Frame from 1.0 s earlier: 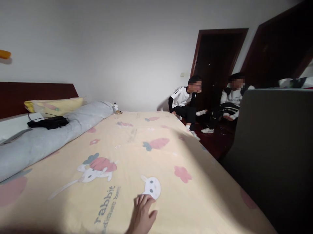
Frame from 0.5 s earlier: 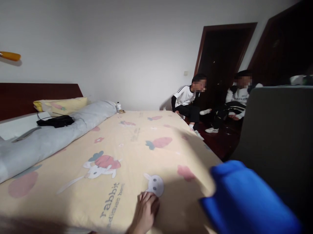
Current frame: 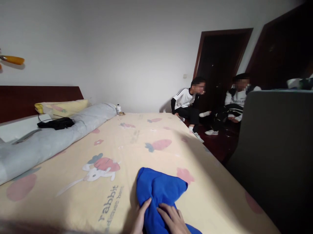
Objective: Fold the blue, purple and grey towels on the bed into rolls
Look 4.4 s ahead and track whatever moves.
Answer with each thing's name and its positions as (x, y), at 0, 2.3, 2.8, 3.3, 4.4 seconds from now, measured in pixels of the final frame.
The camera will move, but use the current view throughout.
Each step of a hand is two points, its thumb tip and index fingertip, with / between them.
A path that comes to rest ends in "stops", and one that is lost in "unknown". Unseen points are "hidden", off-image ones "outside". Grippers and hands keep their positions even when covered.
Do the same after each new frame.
blue towel: (160, 198) hidden (184, 205) (162, 198) (159, 188)

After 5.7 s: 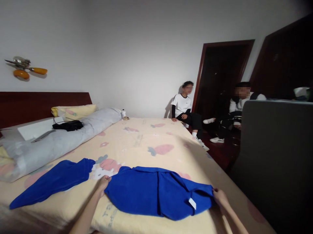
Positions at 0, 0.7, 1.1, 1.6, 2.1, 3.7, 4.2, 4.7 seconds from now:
left hand: (114, 175)/(108, 179) (118, 171)/(123, 166) (119, 167)/(120, 167) (119, 159)/(118, 159) (118, 162)/(118, 158) (97, 196)/(94, 195) (149, 190)/(147, 180) (110, 195)/(111, 182)
right hand: (211, 188)/(210, 192) (206, 202)/(199, 192) (205, 190)/(202, 191) (203, 171)/(200, 171) (197, 173)/(196, 166) unknown

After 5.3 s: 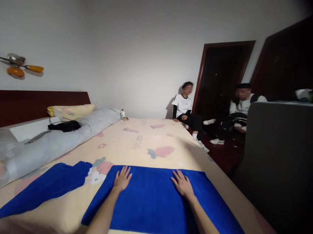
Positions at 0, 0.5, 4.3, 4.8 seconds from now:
blue towel: (156, 198) (157, 195) (158, 186) (150, 175)
left hand: (131, 174)/(130, 168) (123, 172)/(123, 165) (150, 149)/(149, 149) (125, 141)/(126, 139)
right hand: (172, 179)/(174, 172) (188, 178)/(192, 170) (177, 200)/(177, 200) (180, 149)/(178, 147)

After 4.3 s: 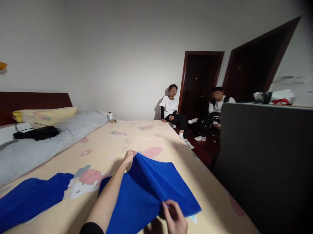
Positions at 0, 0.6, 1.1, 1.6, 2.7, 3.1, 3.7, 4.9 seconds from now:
blue towel: (147, 189) (137, 179) (137, 177) (137, 175) (140, 188) (140, 197) stops
left hand: (139, 151)/(138, 151) (110, 146)/(112, 143) (108, 148)/(106, 148) (107, 148)/(104, 150) (107, 216)/(108, 219) (109, 232)/outside (120, 224)/(120, 205) (126, 187)/(126, 178)
right hand: (165, 200)/(165, 199) (166, 149)/(165, 147) (166, 143)/(168, 146) (164, 141)/(167, 145) (169, 210)/(169, 214) (166, 218)/(163, 215) (154, 218)/(158, 198) (150, 186)/(153, 177)

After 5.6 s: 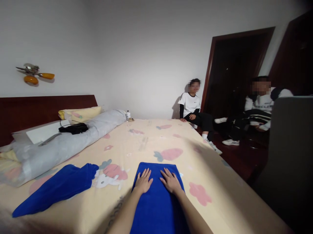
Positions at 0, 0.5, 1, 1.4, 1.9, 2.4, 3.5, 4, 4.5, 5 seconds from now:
blue towel: (158, 196) (158, 198) (159, 201) (159, 200) (158, 204) (158, 197) (159, 197) (159, 196) (159, 199) (158, 200)
left hand: (151, 179)/(151, 170) (151, 196)/(152, 183) outside/(136, 226) (121, 229)/(132, 228) outside/(128, 233) (127, 209)/(131, 200) (125, 223)/(135, 210) (125, 220)/(134, 214) (127, 206)/(132, 198) (153, 229)/(156, 206)
right hand: (161, 178)/(161, 171) (168, 189)/(169, 178) unknown

